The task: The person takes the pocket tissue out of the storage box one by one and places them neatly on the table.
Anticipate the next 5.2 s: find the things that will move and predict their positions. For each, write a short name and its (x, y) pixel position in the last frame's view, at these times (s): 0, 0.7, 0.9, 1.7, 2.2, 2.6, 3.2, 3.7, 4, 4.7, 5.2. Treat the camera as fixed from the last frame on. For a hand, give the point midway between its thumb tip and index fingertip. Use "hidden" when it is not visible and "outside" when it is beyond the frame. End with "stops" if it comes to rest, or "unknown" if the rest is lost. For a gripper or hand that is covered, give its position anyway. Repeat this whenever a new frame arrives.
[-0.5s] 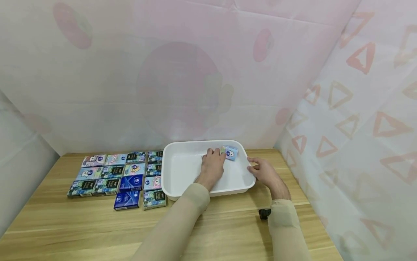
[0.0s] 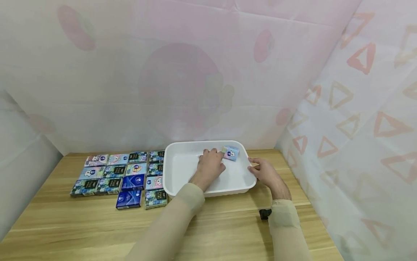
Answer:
pink-purple tissue pack with white cartoon: (214, 155) (202, 154) (194, 154) (159, 158) (142, 164) (129, 172) (107, 188) (100, 198) (100, 198) (104, 200) (102, 201)
left hand: (216, 161) (205, 156) (197, 156) (165, 158) (148, 163) (136, 172) (111, 184) (105, 195) (104, 197) (106, 202) (116, 195)

